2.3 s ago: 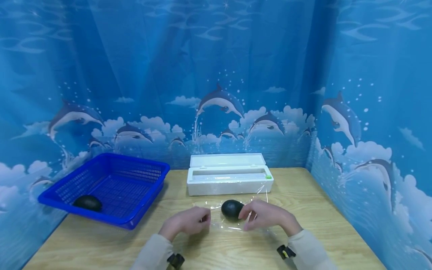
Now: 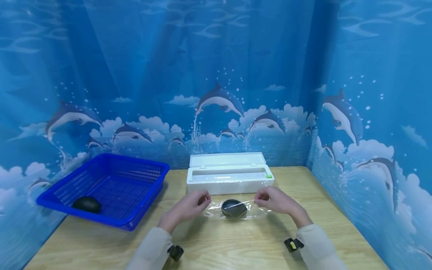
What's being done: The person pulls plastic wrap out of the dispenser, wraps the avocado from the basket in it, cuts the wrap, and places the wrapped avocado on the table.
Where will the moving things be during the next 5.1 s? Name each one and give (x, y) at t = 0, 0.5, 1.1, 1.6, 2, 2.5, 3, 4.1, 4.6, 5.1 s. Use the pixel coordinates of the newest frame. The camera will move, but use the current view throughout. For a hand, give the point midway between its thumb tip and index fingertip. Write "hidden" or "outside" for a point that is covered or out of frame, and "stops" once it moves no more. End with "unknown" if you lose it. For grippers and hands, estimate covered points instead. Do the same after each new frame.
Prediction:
dark avocado: (234, 208) (234, 208) (234, 208) (235, 210) (234, 210) (235, 209) (235, 208) (234, 201) (231, 200) (230, 199)
clear plastic wrap sheet: (233, 206) (233, 206) (233, 206) (238, 207) (238, 207) (239, 206) (238, 204) (234, 198) (231, 197) (228, 197)
left hand: (210, 204) (210, 203) (209, 203) (227, 212) (234, 207) (234, 207) (234, 201) (232, 203) (228, 202) (221, 197)
right hand: (255, 204) (254, 204) (253, 207) (253, 207) (252, 207) (253, 205) (248, 196) (233, 202) (232, 198) (229, 198)

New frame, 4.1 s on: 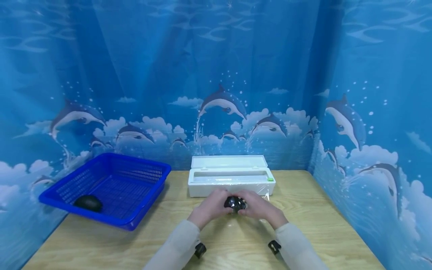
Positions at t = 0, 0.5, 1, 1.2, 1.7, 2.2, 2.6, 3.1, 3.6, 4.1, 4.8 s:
left hand: (233, 205) (229, 204) (222, 199) (212, 200) (229, 201) (228, 200) (230, 201) (231, 200) (232, 201) (235, 203) (234, 207)
right hand: (234, 204) (233, 200) (230, 200) (230, 201) (230, 201) (228, 200) (228, 200) (228, 199) (228, 200) (233, 204) (235, 206)

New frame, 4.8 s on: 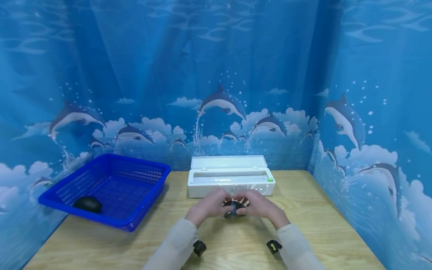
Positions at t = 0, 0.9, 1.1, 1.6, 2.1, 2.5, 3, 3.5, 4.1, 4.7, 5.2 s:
left hand: (233, 208) (236, 207) (235, 204) (233, 199) (232, 196) (231, 194) (233, 191) (249, 180) (265, 186) stops
right hand: (235, 207) (265, 184) (268, 181) stops

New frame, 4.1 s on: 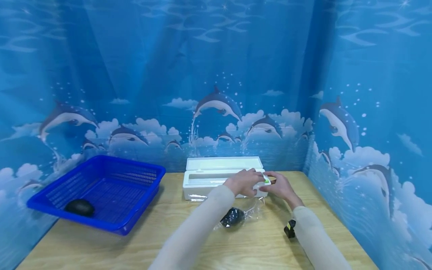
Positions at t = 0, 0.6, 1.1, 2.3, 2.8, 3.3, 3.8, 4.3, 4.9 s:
green slide cutter of the wrap dispenser: (267, 181) (265, 180) (264, 181) (261, 180) (256, 181) (257, 180) (257, 180) (253, 180) (249, 181)
left hand: (261, 187) (259, 187) (262, 187) (256, 186) (251, 186) (252, 185) (252, 186) (249, 187) (247, 187)

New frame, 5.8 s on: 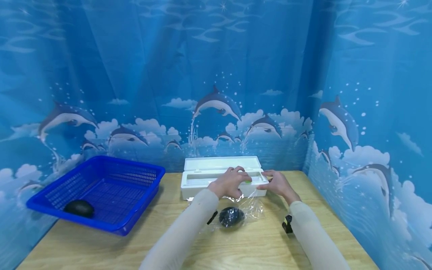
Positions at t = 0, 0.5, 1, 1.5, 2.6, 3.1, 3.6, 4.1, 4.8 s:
green slide cutter of the wrap dispenser: (248, 181) (236, 181) (217, 181) (204, 183) (187, 183) stops
left hand: (246, 187) (232, 186) (215, 187) (205, 188) (193, 188) (199, 188) (234, 219) (233, 218) (230, 218)

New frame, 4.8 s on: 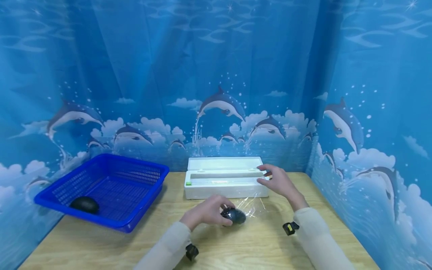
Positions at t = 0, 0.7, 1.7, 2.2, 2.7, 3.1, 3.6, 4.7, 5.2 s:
clear plastic wrap sheet: (238, 211) (230, 216) (228, 213) (228, 214) (228, 213) (227, 214) (227, 214) (227, 218) (229, 219)
left hand: (233, 218) (229, 214) (227, 216) (227, 217) (226, 217) (225, 217) (226, 213) (226, 215) (225, 219)
right hand: (257, 176) (236, 219) (229, 216) (228, 215) (228, 214) (227, 214) (227, 213) (227, 218) (229, 213)

